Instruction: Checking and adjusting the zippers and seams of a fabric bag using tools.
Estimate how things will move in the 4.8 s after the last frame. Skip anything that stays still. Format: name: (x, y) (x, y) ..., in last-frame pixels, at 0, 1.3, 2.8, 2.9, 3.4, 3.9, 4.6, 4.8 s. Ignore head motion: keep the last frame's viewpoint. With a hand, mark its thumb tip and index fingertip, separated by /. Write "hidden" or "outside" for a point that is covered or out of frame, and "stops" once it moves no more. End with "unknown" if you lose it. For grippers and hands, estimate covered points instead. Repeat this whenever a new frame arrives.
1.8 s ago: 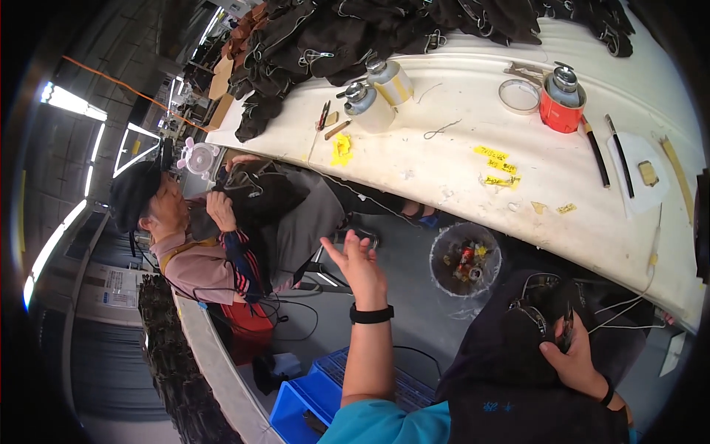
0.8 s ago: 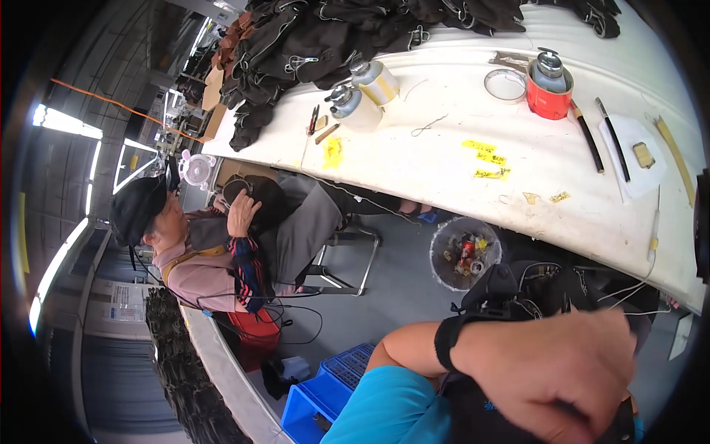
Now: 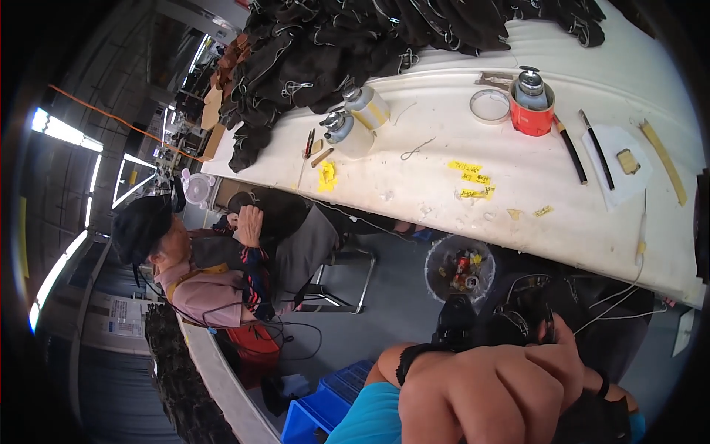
left hand: outside (380, 226)/(377, 211) (400, 232)/(386, 220) (370, 222)/(347, 207) (379, 221)/(354, 203) (414, 231)/(391, 209) (388, 208)/(384, 195) (423, 215)/(412, 196)

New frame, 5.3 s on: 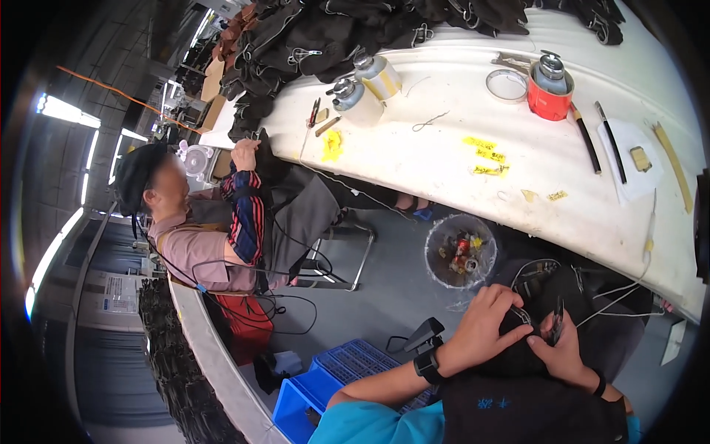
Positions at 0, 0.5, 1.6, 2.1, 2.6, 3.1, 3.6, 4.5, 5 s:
dark brown zippered fabric bag: (537, 302) (535, 304) (549, 328) (549, 341) (548, 340) stops
metal thread snips: (557, 320) (554, 326) (590, 312) (567, 299) (569, 298) (568, 298) (569, 297) stops
left hand: (525, 327)/(522, 300) (519, 335)/(517, 319) (535, 351)/(537, 338) (531, 346)/(531, 338) (531, 344)/(540, 314) (531, 324)/(554, 311) (525, 327)/(533, 304) (457, 266)/(453, 238) (502, 367)/(515, 338)
right hand: (529, 339)/(548, 326) (526, 342)/(546, 331) (540, 357)/(563, 337) (535, 331)/(531, 305) (536, 318)/(546, 317) (535, 314)/(542, 315) stops

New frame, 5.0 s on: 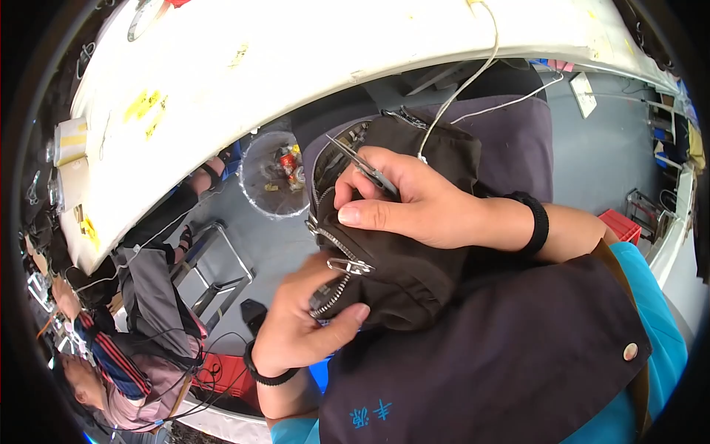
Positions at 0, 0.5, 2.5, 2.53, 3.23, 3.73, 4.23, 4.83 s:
dark brown zippered fabric bag: (394, 239) (382, 225) (399, 198) (398, 199) (369, 199) (361, 197) (371, 215) (395, 242)
metal thread snips: (364, 168) (419, 145) outside stops
left hand: (367, 317)/(355, 266) (412, 308)/(399, 250) (349, 280)/(364, 224) (336, 278)/(363, 224) (364, 318)/(413, 274) (392, 298)/(384, 266) (307, 278)/(322, 250) (390, 407)/(301, 268)
right hand: (345, 217)/(372, 204) (385, 180)/(387, 207) outside outside (424, 320)/(413, 259) (413, 271)/(394, 231) (433, 273)/(403, 230) (522, 165)/(412, 136)

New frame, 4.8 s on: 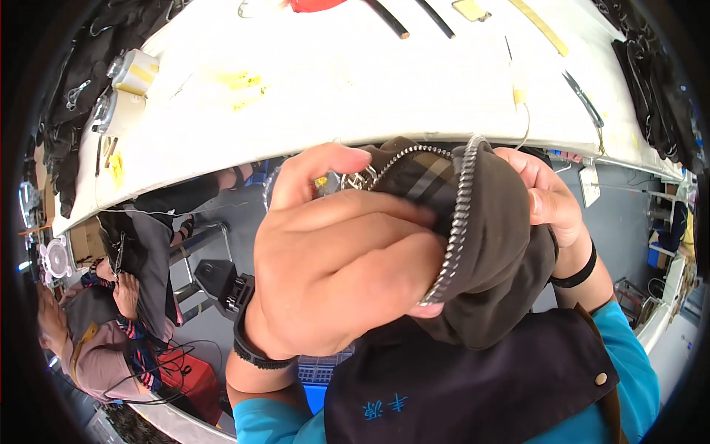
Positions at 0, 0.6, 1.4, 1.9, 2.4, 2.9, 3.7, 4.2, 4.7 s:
dark brown zippered fabric bag: (466, 233) (443, 237) (364, 226) (303, 282) (354, 278) (365, 265) (433, 242) (426, 231) (424, 239)
left hand: (459, 332)/(394, 243) (405, 152)/(393, 204) (304, 249)/(285, 196) (281, 298)/(265, 281) (232, 261)/(249, 266) (244, 279)/(274, 260) (362, 277)/(382, 297) (354, 287)/(363, 303) (386, 317)/(386, 298)
right hand: (535, 205)/(475, 183) (467, 176)/(438, 178) (400, 163)/(365, 172) (331, 296)/(302, 278) (417, 318)/(402, 311) (421, 320)/(405, 318) (507, 220)/(476, 180) (517, 228)/(524, 148) (486, 283)/(490, 299)

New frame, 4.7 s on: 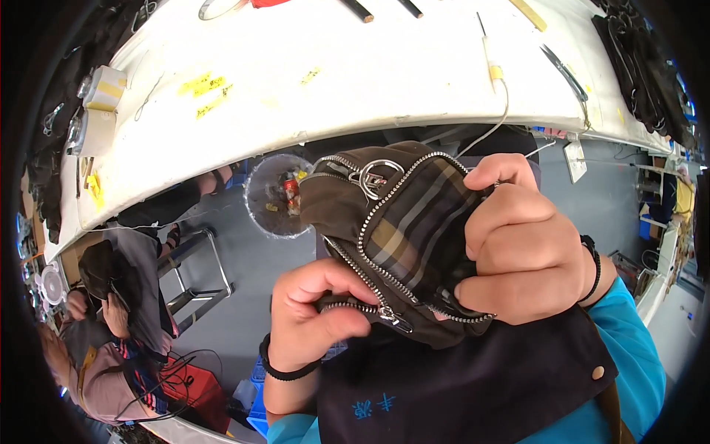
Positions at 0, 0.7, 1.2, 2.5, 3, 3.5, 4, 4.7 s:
dark brown zippered fabric bag: (399, 233) (399, 236) (386, 223) (402, 226) (391, 222) (403, 229) (388, 235) (389, 228)
left hand: (367, 319)/(366, 298) (389, 288)/(386, 297) (374, 293)/(392, 273) (417, 278)/(411, 296) (416, 283)/(414, 292) (417, 290)/(412, 297) (424, 293)/(412, 297) (409, 280)/(402, 252)
right hand: (470, 275)/(476, 292) (435, 289)/(464, 265) (438, 288)/(421, 289) (464, 281)/(471, 280) (445, 278)/(444, 269) (457, 244)/(464, 226) (430, 272)/(444, 258) (425, 243)/(435, 262)

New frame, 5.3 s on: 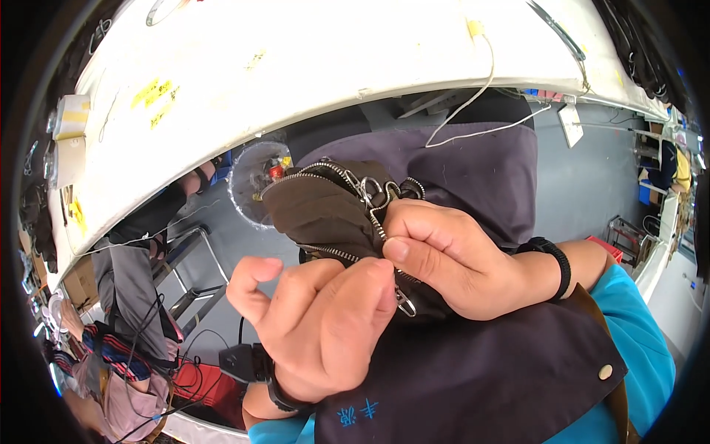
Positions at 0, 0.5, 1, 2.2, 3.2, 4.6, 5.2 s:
dark brown zippered fabric bag: (353, 228) (355, 227) (355, 225) (351, 237) (363, 220) (373, 223) (373, 222)
metal thread snips: (558, 30) (558, 30) (558, 30) (558, 30) (558, 30) (442, 262) (439, 263)
left hand: (365, 268)/(371, 272) (369, 272)/(340, 245) (364, 277)/(341, 257) (361, 282)/(338, 251) (385, 271)/(380, 278) (400, 278)/(392, 279) (404, 282)/(397, 281)
right hand: (389, 249)/(412, 259) (389, 249)/(411, 262) (386, 247)/(412, 258) (376, 259)/(394, 264) (388, 249)/(404, 244) (449, 283)/(460, 253) (446, 282)/(458, 257)

